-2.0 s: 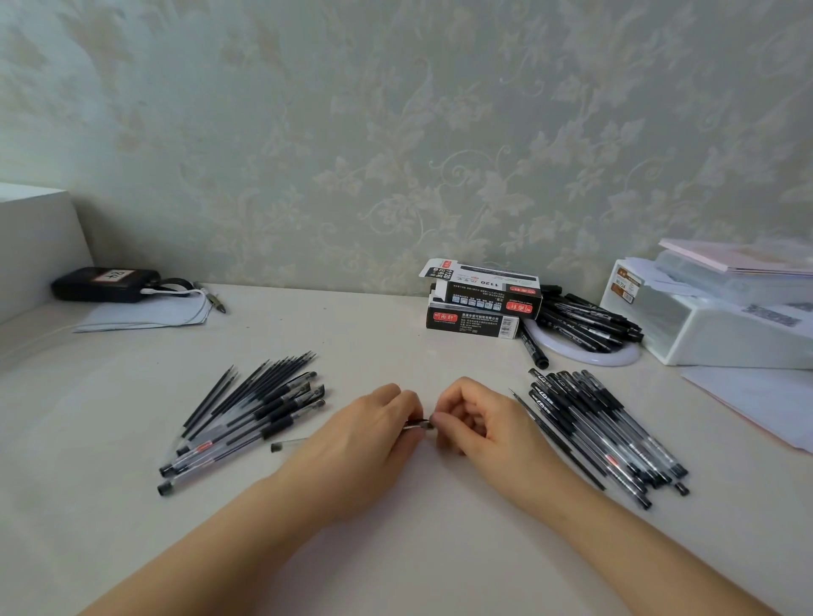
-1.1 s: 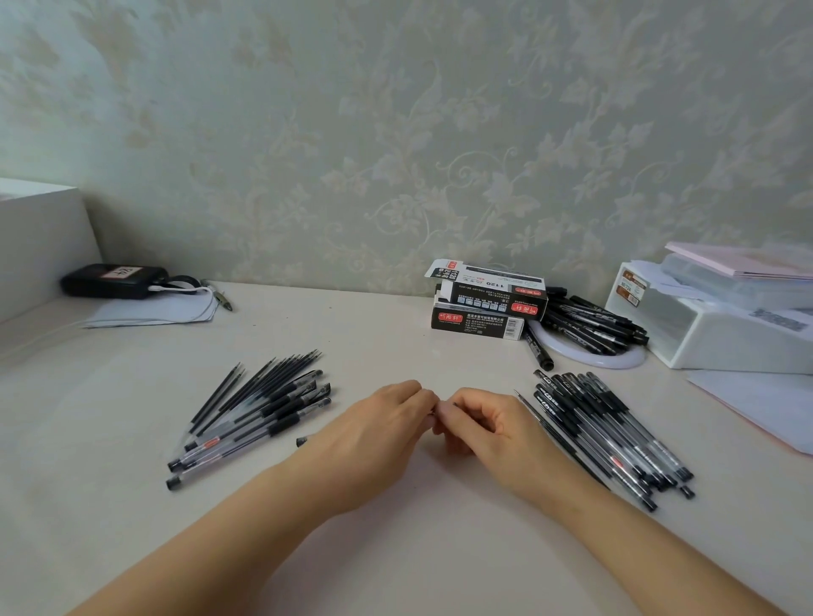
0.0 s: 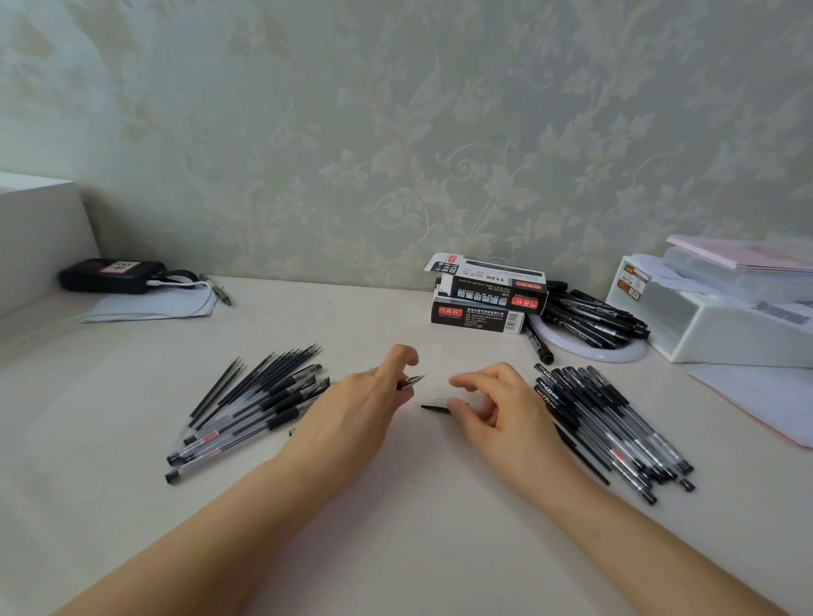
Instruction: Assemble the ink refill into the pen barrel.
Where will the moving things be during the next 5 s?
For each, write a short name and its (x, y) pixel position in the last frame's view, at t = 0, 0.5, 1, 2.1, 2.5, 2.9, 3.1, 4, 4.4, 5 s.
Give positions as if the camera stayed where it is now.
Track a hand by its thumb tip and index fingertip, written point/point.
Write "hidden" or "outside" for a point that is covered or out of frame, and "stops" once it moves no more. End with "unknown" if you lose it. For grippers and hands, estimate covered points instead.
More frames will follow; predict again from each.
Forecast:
clear pen barrel with black grip: (356, 405) (371, 410) (373, 410) (370, 415) (370, 412) (366, 413) (365, 413) (371, 416) (347, 398) (365, 404)
silver cone pen tip: (415, 380) (432, 403) (444, 400) (446, 397) (462, 380) (432, 418) (433, 419) (427, 427) stops
black ink refill: hidden hidden hidden hidden (433, 386) (431, 387) (427, 386) (441, 394) (430, 361) (472, 376)
left hand: (415, 385)/(415, 362) (409, 410)/(419, 397) (437, 404)/(426, 404) (431, 404)/(416, 422) (421, 395)/(429, 387) (416, 395)/(436, 379) (410, 394)/(435, 376) (426, 404)/(439, 385) (396, 376)/(407, 368) (437, 399)/(427, 381)
right hand: (452, 401)/(446, 383) (446, 389)/(429, 405) (444, 388)/(442, 410) (437, 398)/(436, 385) (461, 378)/(460, 385) (434, 421)/(437, 419) (437, 421)/(441, 421) (456, 380)/(453, 390) (510, 349)/(501, 366) (467, 365)/(450, 377)

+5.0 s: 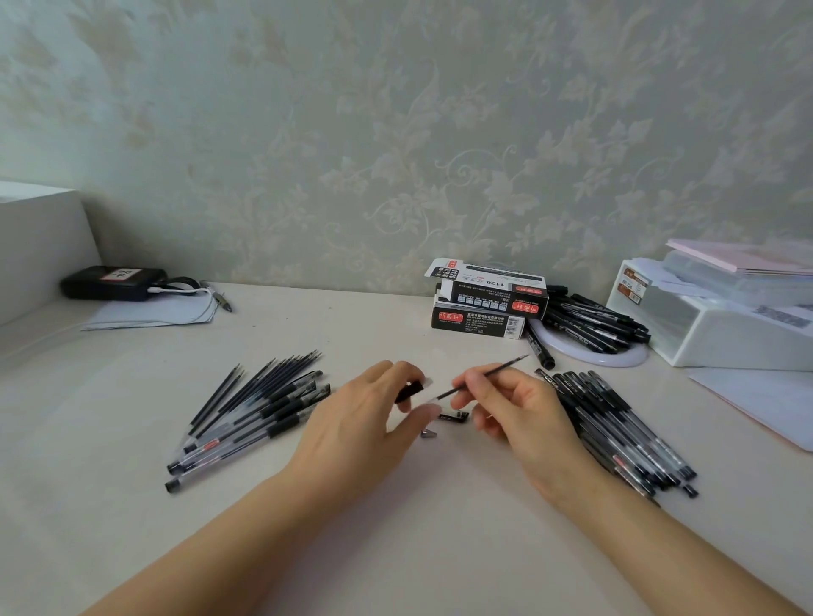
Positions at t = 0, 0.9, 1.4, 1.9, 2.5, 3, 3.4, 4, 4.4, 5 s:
clear pen barrel with black grip: (366, 411) (239, 393) (340, 415) (364, 426) (368, 424) (372, 423) (371, 422) (374, 428) (361, 417) (364, 423)
black ink refill: (473, 382) (289, 370) hidden hidden hidden hidden hidden hidden hidden hidden
black ink refill: hidden hidden hidden hidden hidden (518, 377) (504, 376) (469, 394) (427, 379) (425, 393)
left hand: (438, 406)/(428, 388) (264, 369)/(262, 388) (406, 392)/(401, 371) (427, 413)/(425, 400) (431, 405)/(435, 394) (434, 405)/(441, 399) (432, 403)/(437, 394) (440, 411)/(447, 408) (423, 391)/(428, 382) (417, 400)/(432, 383)
right hand: (468, 371)/(451, 383) (467, 380)/(451, 390) (496, 399)/(519, 406) (479, 408)/(496, 408) (481, 369)/(493, 377) (565, 336)/(513, 369) (534, 340)/(497, 371) (488, 360)/(457, 389) (420, 435)/(429, 414) (417, 433)/(415, 428)

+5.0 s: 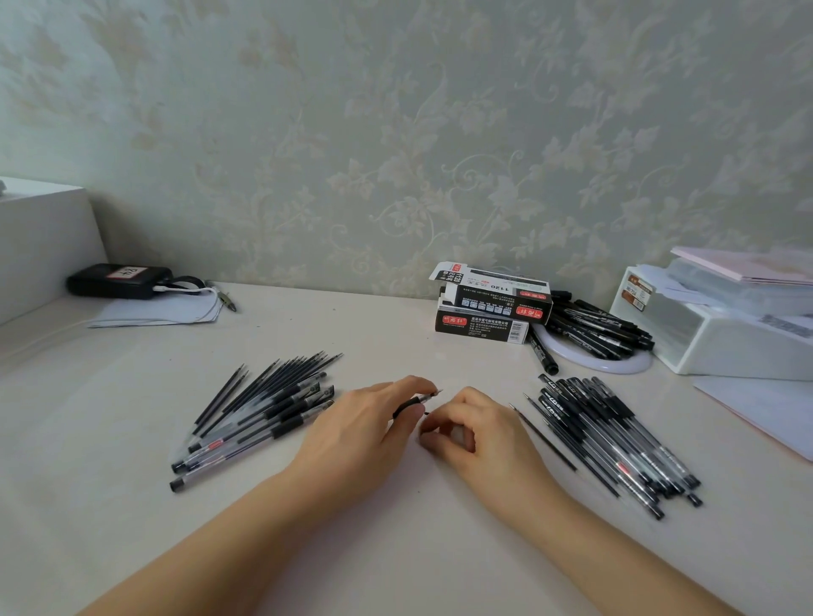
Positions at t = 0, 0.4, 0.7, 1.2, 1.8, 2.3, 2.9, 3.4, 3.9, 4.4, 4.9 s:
clear pen barrel with black grip: (368, 425) (367, 429) (367, 429) (359, 430) (371, 417) (376, 418) (376, 420) (376, 419) (375, 411) (354, 407) (366, 414)
silver cone pen tip: (424, 434) (445, 402) (439, 405) (427, 414) (439, 404) (437, 409) (439, 413) (431, 407) (424, 402) (417, 397) (432, 412)
left hand: (422, 403)/(437, 387) (425, 410)/(440, 395) (424, 412)/(439, 401) (428, 417)/(428, 415) (424, 413)/(437, 402) (426, 417)/(439, 409) (433, 415)/(445, 413) (427, 414)/(448, 407) (419, 412)/(442, 397) (395, 395)/(409, 394) (415, 412)/(428, 409)
right hand: (421, 437)/(419, 432) (447, 405)/(445, 403) (441, 410)/(439, 405) (434, 419)/(430, 412) (438, 378)/(439, 417) (433, 393)/(437, 408) (436, 392)/(454, 434) (438, 390)/(443, 407) (438, 390)/(453, 424) (433, 414)/(432, 408) (427, 421)/(426, 412)

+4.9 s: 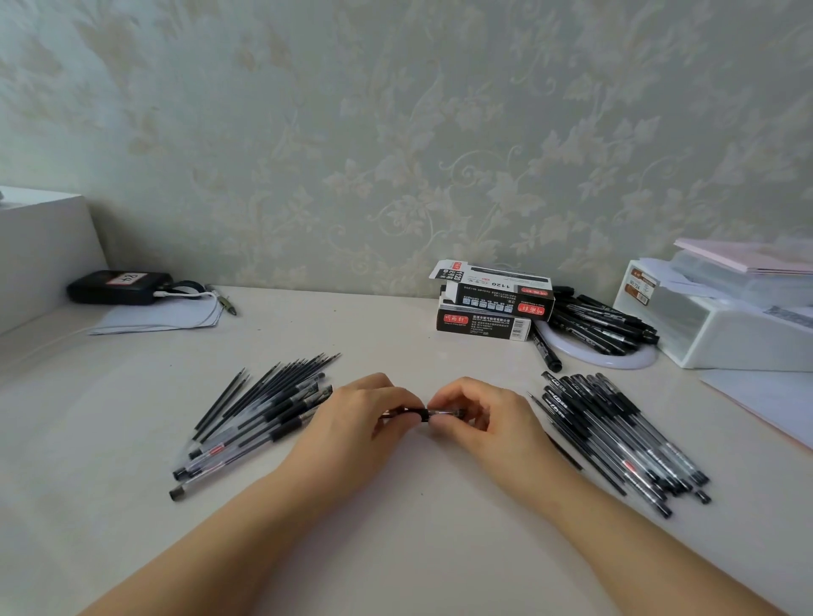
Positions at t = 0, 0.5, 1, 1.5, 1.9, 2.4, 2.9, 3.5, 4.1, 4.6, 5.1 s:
clear pen barrel with black grip: (366, 418) (370, 418) (419, 415) (588, 377) (628, 411) (655, 434) stops
clear pen cap with black clip: (446, 414) (450, 418) (469, 365) (545, 331) (581, 364) (592, 372) (605, 382) stops
clear pen barrel with black grip: (246, 450) (246, 450) (246, 450) (246, 450) (246, 450) (246, 450) (248, 462) (340, 446) (357, 429) (348, 419) (366, 415)
clear pen cap with black clip: (318, 398) (318, 398) (318, 398) hidden hidden hidden hidden hidden (422, 411) (443, 404) (438, 411)
silver cone pen tip: hidden hidden hidden hidden hidden hidden hidden hidden hidden (409, 385) (431, 402)
left hand: (417, 414)/(429, 410) (422, 415)/(434, 414) (434, 405)/(465, 372) (397, 400)/(417, 403) (394, 401)/(412, 402) (380, 394)/(394, 387) (326, 394)/(320, 380) (422, 416)/(405, 399) (426, 411)/(423, 411) (399, 396)/(392, 395) (420, 409)/(419, 404)
right hand: (429, 422)/(428, 413) (428, 428)/(429, 416) (457, 369)/(448, 381) (542, 343)/(544, 361) (600, 364)/(596, 382) (508, 358)/(503, 360) (444, 403)/(438, 406) (413, 439)/(411, 429) (433, 410)/(433, 413) (452, 404)/(458, 407) (440, 392)/(439, 403)

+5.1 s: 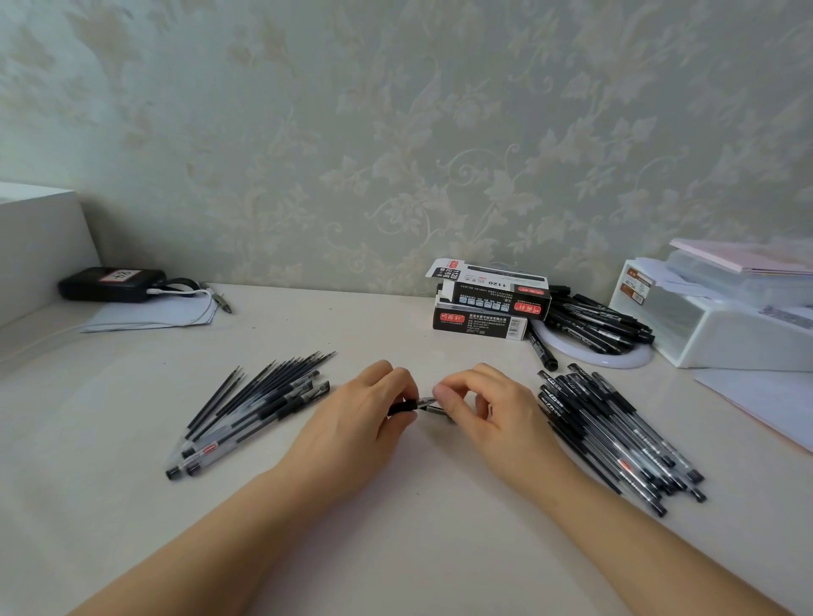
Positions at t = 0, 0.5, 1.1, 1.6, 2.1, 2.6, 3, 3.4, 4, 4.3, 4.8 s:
clear pen barrel with black grip: (362, 414) (366, 410) (365, 413) (364, 416) (365, 416) (364, 419) (358, 416) (359, 416) (359, 411) (356, 408) (232, 384)
silver cone pen tip: (427, 401) (429, 407) (428, 414) (429, 407) (429, 407) (434, 403) (431, 414) (423, 427) stops
black ink refill: hidden hidden hidden hidden hidden hidden (418, 390) (419, 390) (480, 366) (449, 382) (293, 355)
left hand: (416, 407)/(415, 403) (419, 407)/(423, 409) (421, 408)/(427, 412) (422, 403)/(422, 412) (423, 405)/(421, 415) (422, 403)/(431, 397) (402, 390)/(423, 386) (403, 392)/(426, 387) (405, 384)/(413, 382) (423, 394)/(418, 386) (270, 351)/(264, 363)
right hand: (436, 391)/(435, 402) (433, 408)/(431, 414) (431, 420)/(423, 419) (432, 404)/(431, 413) (433, 410)/(432, 413) (436, 404)/(435, 402) (438, 419)/(431, 416) (427, 421)/(418, 408) (530, 347)/(516, 355) (474, 359)/(468, 371) (471, 360)/(465, 369)

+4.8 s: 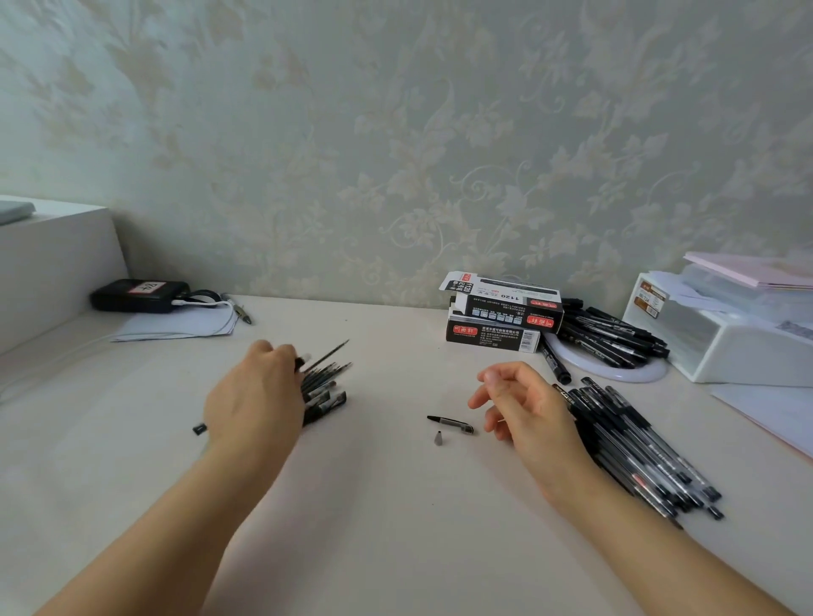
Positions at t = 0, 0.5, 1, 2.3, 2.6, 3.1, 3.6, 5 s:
clear pen barrel with black grip: (254, 394) (306, 406) (365, 433) (378, 433) (375, 432) (377, 431) stops
silver cone pen tip: (438, 438) (438, 438) (438, 438) (438, 438) (438, 438) (462, 398) (441, 412) (444, 415)
black ink refill: (570, 465) (570, 465) (570, 465) (479, 393) (443, 397) (441, 406) hidden hidden
left hand: (290, 362)/(284, 373) (353, 371)/(344, 381) (423, 412)/(420, 417) (430, 411)/(441, 405) (430, 409)/(438, 397) (429, 411)/(442, 404) (437, 423)/(435, 420) (434, 427)/(439, 421)
right hand: (485, 373)/(479, 382) (506, 387)/(518, 389) (533, 427)/(545, 434) (507, 373)/(502, 377) (431, 424)/(434, 412) (462, 396)/(463, 396) (444, 422)/(443, 411) (441, 409)/(445, 426)

